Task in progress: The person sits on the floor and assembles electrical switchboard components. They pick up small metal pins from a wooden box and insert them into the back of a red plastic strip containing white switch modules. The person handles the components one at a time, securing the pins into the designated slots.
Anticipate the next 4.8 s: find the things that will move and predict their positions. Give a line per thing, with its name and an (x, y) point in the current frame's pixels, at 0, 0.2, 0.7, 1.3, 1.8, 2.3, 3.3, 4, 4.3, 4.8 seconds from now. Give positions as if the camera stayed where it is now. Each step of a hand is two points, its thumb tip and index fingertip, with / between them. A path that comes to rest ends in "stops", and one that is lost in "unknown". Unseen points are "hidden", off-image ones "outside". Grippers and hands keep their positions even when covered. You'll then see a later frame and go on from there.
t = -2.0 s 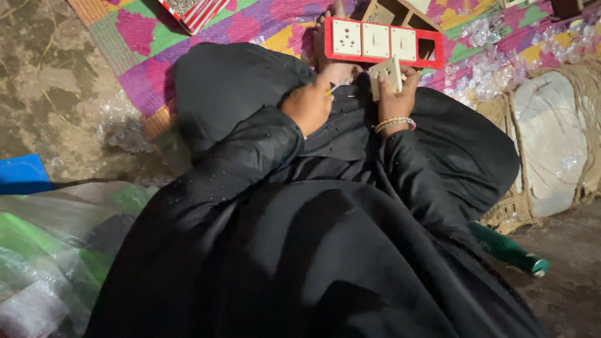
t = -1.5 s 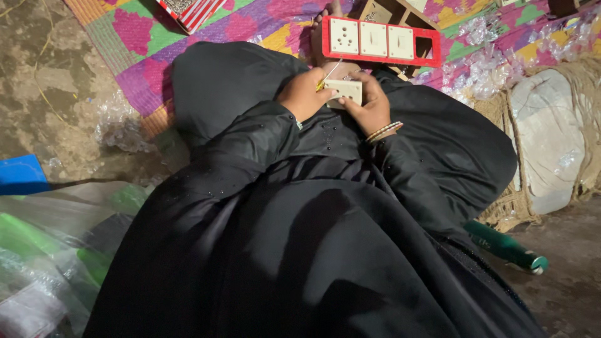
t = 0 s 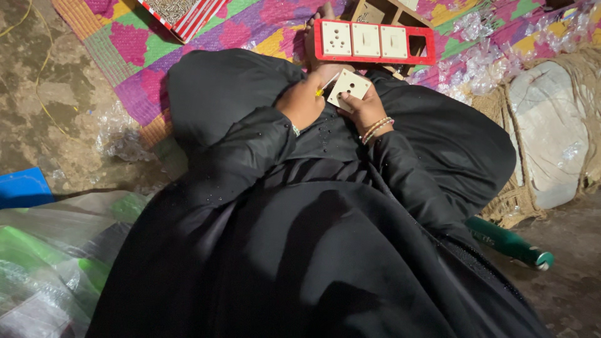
white socket module: (349, 90) (349, 90) (344, 90) (339, 92) (337, 94) (334, 95) (346, 81) (342, 89) (338, 92) (336, 93)
left hand: (320, 96)/(320, 81) (323, 97)/(321, 87) (319, 95)/(316, 90) (318, 97)/(311, 94) (319, 99)/(313, 95) (319, 98)/(313, 94) (321, 96)/(315, 91) (325, 102)/(317, 97) stops
right hand: (344, 96)/(352, 79) (342, 95)/(352, 76) (338, 97)/(347, 83) (335, 103)/(344, 85) (335, 105)/(342, 86) (334, 106)/(340, 87) (345, 85)/(360, 70) (337, 98)/(347, 79) (333, 102)/(340, 85) (332, 107)/(336, 93)

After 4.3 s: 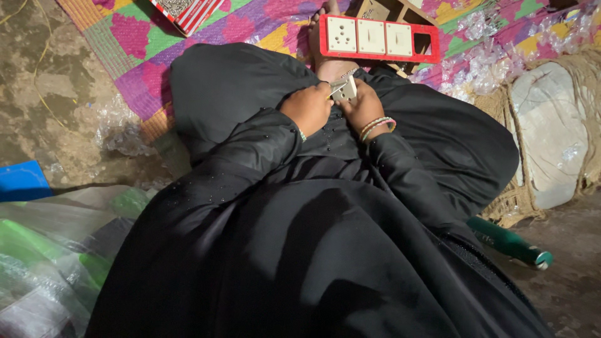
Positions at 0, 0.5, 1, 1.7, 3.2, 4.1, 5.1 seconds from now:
white socket module: (344, 90) (341, 91) (340, 91) (334, 95) (372, 79) (364, 64) (352, 68)
small yellow screwdriver: (331, 95) (330, 93) (330, 92) hidden outside stops
red switchboard with white switches: (378, 38) (378, 38) (378, 38) (378, 38) (378, 38) (378, 38) (357, 45)
left hand: (331, 101)/(323, 98) (329, 100)/(321, 97) (322, 102)/(319, 98) (328, 96)/(320, 93) (288, 21)/(283, 9) (348, 72)/(348, 64) (341, 73)/(339, 67)
right hand: (339, 100)/(346, 83) (337, 105)/(342, 91) (335, 103)/(353, 98) (330, 107)/(345, 100) (382, 77)/(371, 72) (395, 72)/(392, 57) (411, 56)/(410, 50)

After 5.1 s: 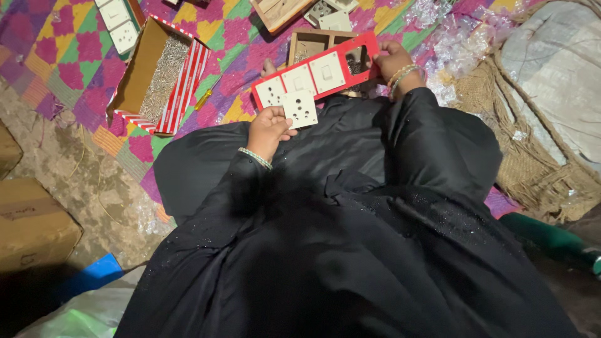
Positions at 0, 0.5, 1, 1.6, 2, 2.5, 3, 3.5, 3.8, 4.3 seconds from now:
white socket module: (300, 109) (334, 79) (350, 73) (352, 79) (347, 82) (343, 75) (329, 87) (367, 64) (369, 62) (342, 77)
red switchboard with white switches: (316, 75) (311, 79) (308, 83) (309, 87) (307, 89) (296, 83) (283, 89) (315, 46) (331, 45) (298, 61)
red-and-white striped cardboard box of screws: (160, 78) (160, 78) (160, 78) (160, 78) (160, 78) (160, 78) (160, 78) (160, 78) (160, 78) (129, 90)
left hand: (289, 119)/(289, 114) (323, 93)/(323, 90) (344, 87)/(332, 84) (341, 102)/(349, 63) (309, 124)/(299, 68) (289, 109)/(283, 59) (275, 113)/(275, 62) (281, 75)/(270, 40) (269, 95)/(270, 88) (173, 102)/(152, 85)
right hand: (374, 54)/(373, 48) (370, 62)/(369, 56) (372, 69)/(370, 63) (374, 74)/(375, 69) (373, 76)/(376, 71) (352, 88)/(369, 44) (328, 115)/(319, 58) (362, 84)/(368, 41) (363, 81)/(376, 41) (335, 96)/(342, 56)

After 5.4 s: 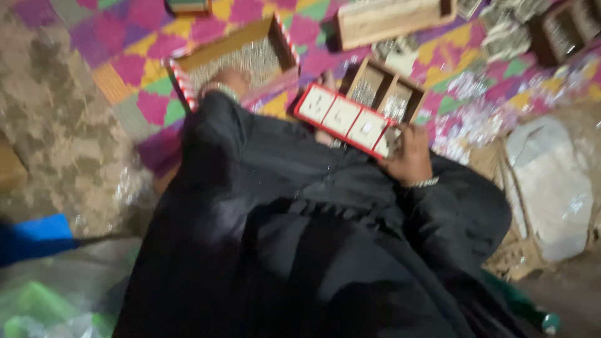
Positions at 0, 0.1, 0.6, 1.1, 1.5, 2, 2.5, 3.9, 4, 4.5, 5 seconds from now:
white socket module: (390, 142) (391, 143) (390, 150) (388, 151) (387, 154) (388, 151) (388, 152) (389, 154) (387, 153) stops
red switchboard with white switches: (349, 122) (352, 121) (350, 130) (351, 130) (350, 133) stops
left hand: (250, 75)/(240, 82) (247, 80)/(237, 75) (255, 98)/(247, 94) (234, 94)/(228, 93) (235, 100)/(227, 98) (264, 80)/(264, 80) (374, 132)/(372, 130) (231, 84)/(225, 82) (228, 100)/(222, 96) (230, 111)/(232, 104) (241, 71)/(243, 68)
right hand: (381, 160)/(396, 127) (381, 159)/(396, 127) (380, 166)/(394, 134) (376, 174)/(392, 138) (373, 176)/(390, 140) (377, 171)/(395, 133) (375, 174)/(394, 136) (375, 175)/(393, 132) stops

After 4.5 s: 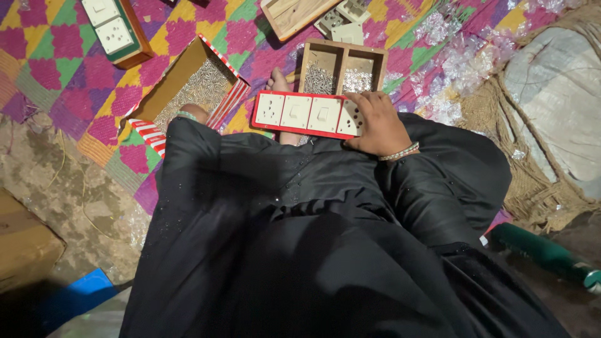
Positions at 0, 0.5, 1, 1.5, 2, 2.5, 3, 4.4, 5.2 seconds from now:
left hand: (210, 125)/(210, 117) (199, 86)/(201, 82) (326, 120)/(326, 116) (338, 126)/(337, 123) (339, 130)/(339, 129) (332, 140)/(340, 128) (208, 88)/(203, 88) (199, 88)/(195, 88) (342, 96)/(343, 91)
right hand: (348, 144)/(347, 94) (348, 144)/(347, 93) (347, 141)/(345, 96) (348, 142)/(348, 101) (349, 141)/(350, 99) (348, 138)/(345, 99) (348, 142)/(350, 98) (345, 140)/(342, 94) (342, 140)/(350, 74)

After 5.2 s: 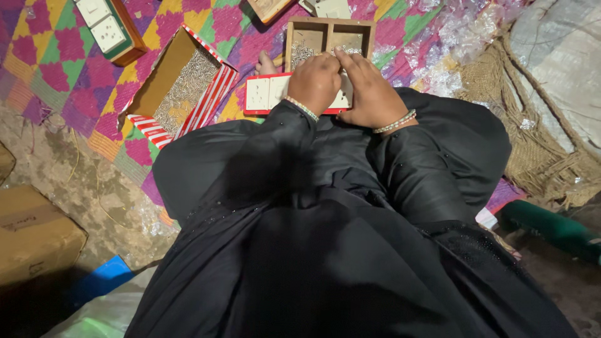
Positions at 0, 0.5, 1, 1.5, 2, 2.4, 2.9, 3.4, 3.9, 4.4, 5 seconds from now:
white socket module: (344, 94) (344, 95) (346, 91) (337, 86) (336, 81) stops
red switchboard with white switches: (302, 93) (301, 94) (301, 91) (295, 89) stops
left hand: (335, 73)/(336, 68) (339, 75)/(344, 59) (334, 86)/(337, 84) (282, 61)/(284, 53) (187, 102)/(183, 103) (194, 109)/(193, 109) (185, 96)/(179, 96) (245, 82)/(240, 78) (337, 92)/(336, 90) (338, 98)/(338, 95) (326, 115)/(338, 96)
right hand: (339, 120)/(339, 48) (338, 119)/(340, 46) (338, 112)/(339, 43) (341, 110)/(335, 49) (339, 107)/(330, 49) (338, 108)/(327, 50) (338, 108)/(329, 52) (335, 108)/(327, 53) (335, 99)/(328, 48) (336, 99)/(329, 49) (336, 106)/(328, 52)

